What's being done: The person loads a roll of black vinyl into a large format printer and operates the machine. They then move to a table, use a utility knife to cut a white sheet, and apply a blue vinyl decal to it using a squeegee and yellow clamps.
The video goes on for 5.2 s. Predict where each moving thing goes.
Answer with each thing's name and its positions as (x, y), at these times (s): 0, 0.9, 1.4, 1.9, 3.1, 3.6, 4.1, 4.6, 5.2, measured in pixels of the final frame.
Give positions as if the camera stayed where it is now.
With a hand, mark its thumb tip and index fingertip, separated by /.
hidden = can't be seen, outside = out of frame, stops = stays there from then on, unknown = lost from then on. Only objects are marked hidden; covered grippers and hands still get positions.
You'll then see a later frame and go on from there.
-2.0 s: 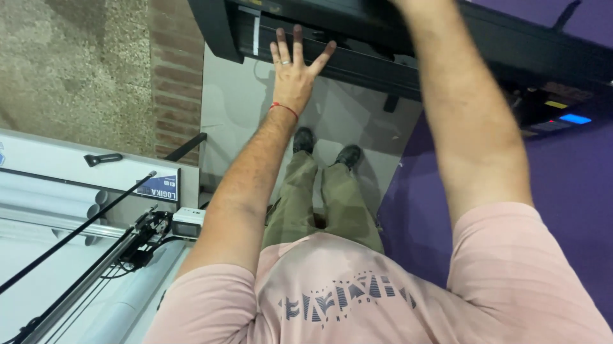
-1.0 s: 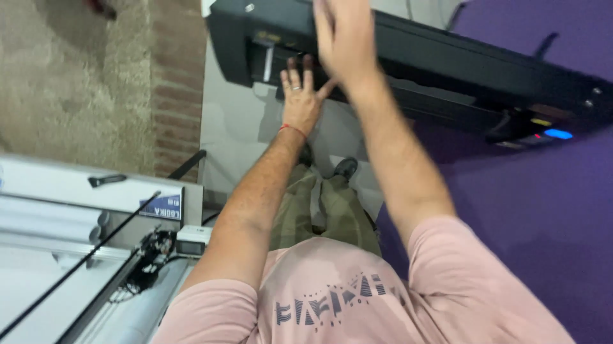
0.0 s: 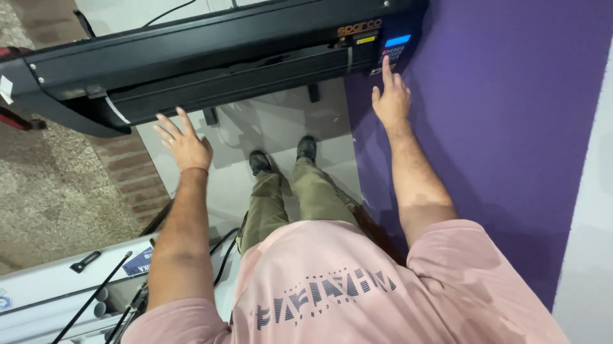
left hand: (202, 141)/(177, 108) (238, 196)/(227, 169) (238, 191)/(236, 183) (233, 201)/(232, 187) (201, 221)/(200, 218) (101, 211)/(99, 200) outside outside outside
right hand: (374, 90)/(385, 57) (345, 124)/(346, 86) (313, 170)/(309, 160) (312, 172)/(307, 161) (241, 155)/(227, 137) (137, 142)/(121, 109) (21, 161)/(23, 142) outside outside

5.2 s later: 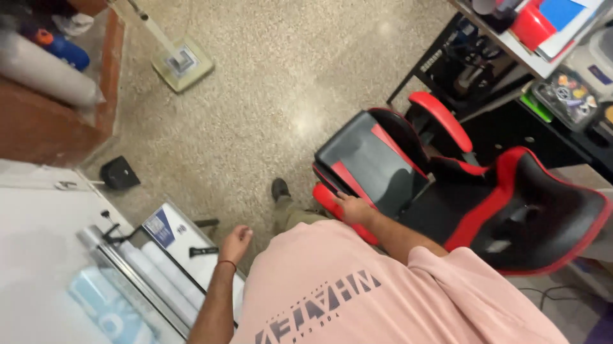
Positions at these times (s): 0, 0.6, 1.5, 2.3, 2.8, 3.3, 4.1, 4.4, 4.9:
left hand: (251, 232)/(247, 228) (205, 135)/(205, 137) outside outside outside outside outside outside outside
right hand: (343, 216)/(333, 200) (293, 100)/(293, 97) (350, 7)/(350, 17) outside outside outside outside outside outside

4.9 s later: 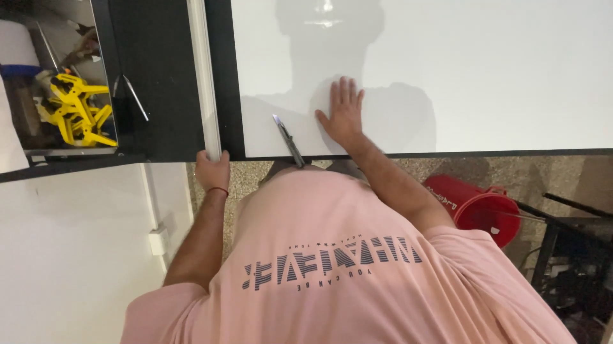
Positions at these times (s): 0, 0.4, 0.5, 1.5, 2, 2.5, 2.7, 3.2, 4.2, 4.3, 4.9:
long white straightedge: (204, 78) (208, 83) (209, 82) (229, 122) stops
large glossy white sheet: (426, 76) (426, 76) (426, 76) (424, 83) (419, 86) (422, 83) (423, 79) (409, 59) (370, 69) (373, 71) (450, 77)
gray utility knife: (289, 141) (283, 135) (284, 133) (431, 123) (427, 125) (429, 126) (430, 125) (408, 86) (417, 105) (417, 107) (374, 121)
left hand: (225, 154)/(210, 154) (238, 154)/(215, 144) (246, 153)/(224, 140) (244, 124)/(239, 116) (244, 139)/(236, 135) (245, 147)/(240, 143) (247, 144)/(238, 143) (313, 158)/(308, 157) (327, 121)/(309, 96) (330, 125)/(310, 97) (342, 111)/(321, 80)
right hand: (315, 114)/(329, 87) (281, 151)/(299, 142) (284, 149)/(300, 144) (424, 133)/(430, 134) (419, 135)/(427, 137) (419, 133)/(430, 137) (418, 131)/(431, 134) (388, 105)/(420, 90) (405, 144)/(428, 109) (405, 145)/(428, 110) (363, 144)/(382, 117)

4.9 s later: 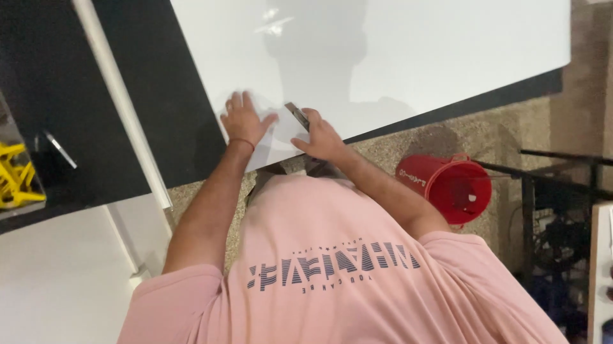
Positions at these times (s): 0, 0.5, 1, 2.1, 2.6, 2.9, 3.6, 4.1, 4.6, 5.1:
large glossy white sheet: (364, 59) (316, 66) (295, 52) (372, 47) (373, 46) (370, 49) (353, 73) (388, 60) (344, 71) (334, 63)
gray utility knife: (299, 117) (400, 99) (372, 110) (564, 95) (562, 91) (561, 92) (563, 90) (575, 93) (500, 115) (505, 108)
left hand: (270, 113)/(243, 89) (244, 135)/(202, 102) (211, 142)/(164, 112) (375, 139)/(382, 120) (383, 139)/(378, 118) (378, 137)/(376, 118) (342, 142)/(341, 128) (326, 154)/(330, 142) (200, 173)/(202, 181) (204, 175)/(207, 177)
right hand: (295, 141)/(307, 111) (385, 120)/(415, 103) (365, 127)/(383, 104) (537, 93)/(543, 93) (539, 90)/(542, 91) (537, 89)/(541, 93) (535, 88)/(538, 91) (551, 88)/(559, 93) (481, 114)/(485, 119) (479, 110)/(482, 116)

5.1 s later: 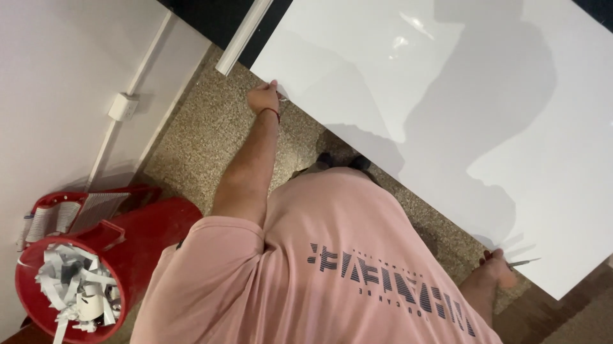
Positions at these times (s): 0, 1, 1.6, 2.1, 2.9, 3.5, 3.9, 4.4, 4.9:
large glossy white sheet: (455, 110) (407, 74) (389, 74) (387, 67) (315, 55) (332, 64) (370, 63) (386, 61) (412, 59)
gray utility knife: (519, 263) (459, 198) (397, 123) stops
left hand: (276, 80)/(276, 84) (264, 81)/(264, 80) (272, 83)/(266, 87) (269, 81)/(265, 84) (255, 79)/(258, 74) (248, 76)/(257, 73) (249, 78)/(257, 72) (260, 75)/(256, 74) (261, 75)/(256, 77)
right hand: (500, 246)/(497, 252) (445, 199)/(457, 205) (395, 135)/(408, 130) (333, 118)/(336, 106) (293, 110)/(300, 101) (291, 116)/(299, 100) (301, 118)/(303, 107) (309, 115)/(304, 114) (317, 123)/(317, 119)

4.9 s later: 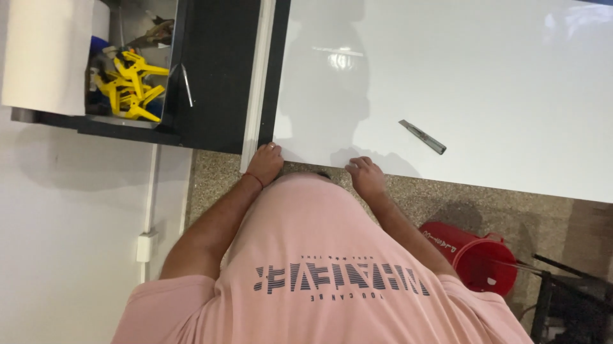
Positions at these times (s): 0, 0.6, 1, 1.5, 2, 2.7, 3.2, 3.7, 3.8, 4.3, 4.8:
large glossy white sheet: (445, 91) (381, 101) (381, 101) (381, 101) (381, 101) (381, 101) (381, 101) (381, 101) (381, 101) (378, 137) (375, 137)
yellow spring clamp: (140, 107) (140, 107) (140, 107) (140, 107) (140, 107) (155, 93) (145, 81) (303, 133) (321, 138) (362, 138) (363, 141)
left hand: (281, 157)/(278, 160) (279, 156)/(275, 160) (276, 159)/(272, 161) (280, 163)/(274, 161) (169, 101)/(162, 93) (158, 87)/(159, 86) (156, 83)/(146, 72) (293, 158)/(302, 153) (293, 154)/(300, 148) (288, 148)/(295, 142) (288, 147)/(294, 142)
right hand: (350, 171)/(347, 167) (338, 168)/(339, 159) outside (254, 225)/(253, 223) (319, 191)/(322, 180) (317, 194)/(322, 181) (316, 191)/(321, 179) (309, 131)/(299, 125) (311, 130)/(320, 122) (349, 144)/(381, 125) (306, 164)/(309, 146)

